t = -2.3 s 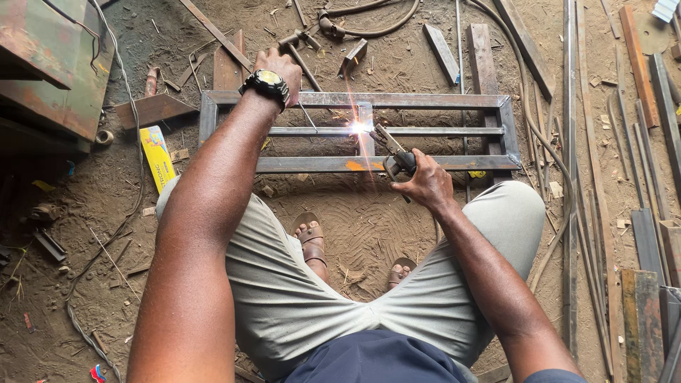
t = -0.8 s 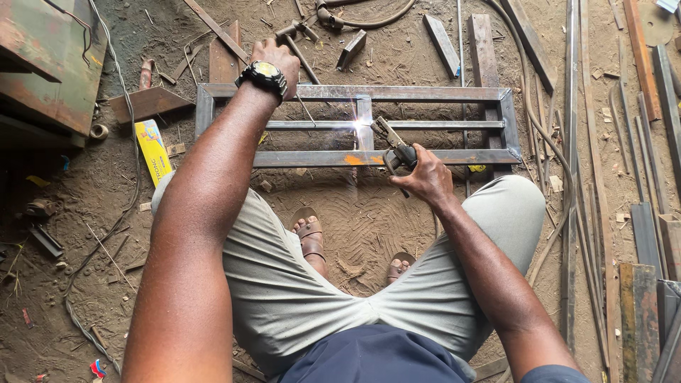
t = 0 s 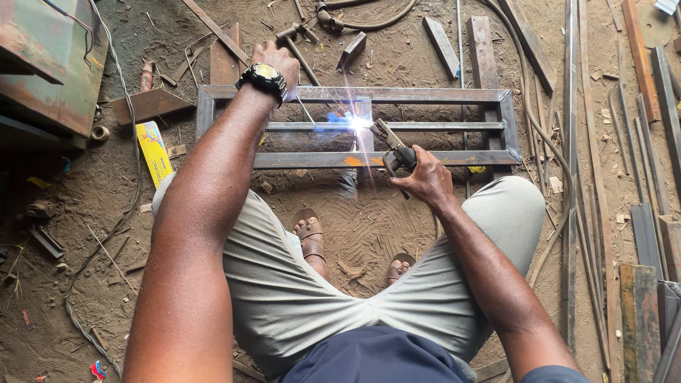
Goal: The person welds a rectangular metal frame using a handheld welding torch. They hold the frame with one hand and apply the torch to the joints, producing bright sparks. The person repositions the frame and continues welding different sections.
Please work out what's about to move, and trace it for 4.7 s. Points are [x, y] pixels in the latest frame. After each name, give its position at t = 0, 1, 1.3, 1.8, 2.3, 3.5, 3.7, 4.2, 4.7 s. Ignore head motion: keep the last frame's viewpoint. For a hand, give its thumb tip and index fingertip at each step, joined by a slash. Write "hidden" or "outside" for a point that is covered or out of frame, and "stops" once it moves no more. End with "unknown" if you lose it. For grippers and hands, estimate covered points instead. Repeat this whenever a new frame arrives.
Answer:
welding electrode holder: [398, 149] [397, 149] [397, 148] [403, 142] [411, 173] stops
left hand: [287, 89]/[283, 73] [285, 89]/[282, 75] [286, 81]/[282, 69] [290, 81]/[286, 68] [307, 73]/[306, 62] [307, 79]/[311, 64] [309, 80]/[312, 61] [306, 83]/[310, 65] [309, 78]/[313, 63]
right hand: [391, 182]/[415, 146] [391, 184]/[414, 147] [392, 181]/[415, 144] [395, 177]/[422, 140] [405, 206]/[430, 172] [400, 205]/[422, 173] stops

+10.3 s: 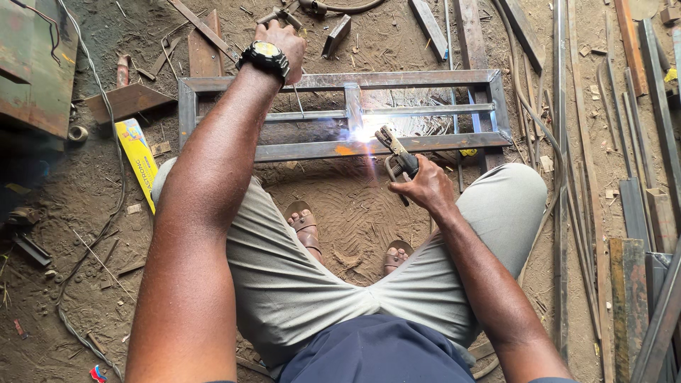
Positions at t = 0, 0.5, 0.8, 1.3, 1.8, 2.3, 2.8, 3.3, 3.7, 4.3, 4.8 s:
welding electrode holder: [399, 156] [399, 155] [404, 147] [399, 154] [416, 140] [424, 82] [289, 59] [224, 88] [202, 61] [208, 70] [204, 72]
thin welding rod: [298, 98] [298, 98] [300, 99] [299, 99] [294, 99] [271, 102] [184, 112] [117, 164] [121, 143] [135, 136] [131, 139]
left hand: [286, 66]/[293, 51] [287, 65]/[292, 51] [292, 62]/[293, 51] [288, 65]/[289, 52] [289, 69]/[279, 61] [255, 57]/[252, 53] [125, 85]/[134, 71] [60, 161]/[54, 148] [82, 130]/[80, 124] [103, 132]/[111, 122] [100, 138]/[104, 122]
right hand: [393, 186]/[411, 162] [395, 185]/[412, 163] [394, 178]/[415, 153] [394, 184]/[412, 162] [402, 176]/[429, 146] [417, 131]/[445, 90] [293, 107]/[304, 67] [234, 122]/[235, 85] [211, 94]/[211, 57] [219, 103]/[222, 65] [217, 102]/[219, 71]

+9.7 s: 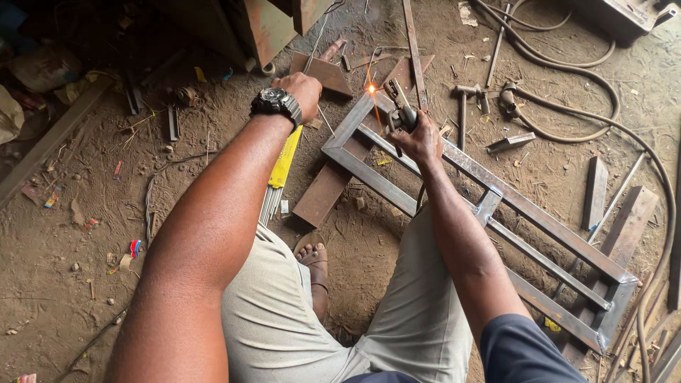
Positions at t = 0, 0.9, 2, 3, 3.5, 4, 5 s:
left hand: [307, 104]/[313, 99] [309, 103]/[312, 100] [307, 105]/[313, 101] [314, 105]/[319, 100] [328, 103]/[334, 101] [342, 109]/[342, 110] [333, 98]/[335, 100]

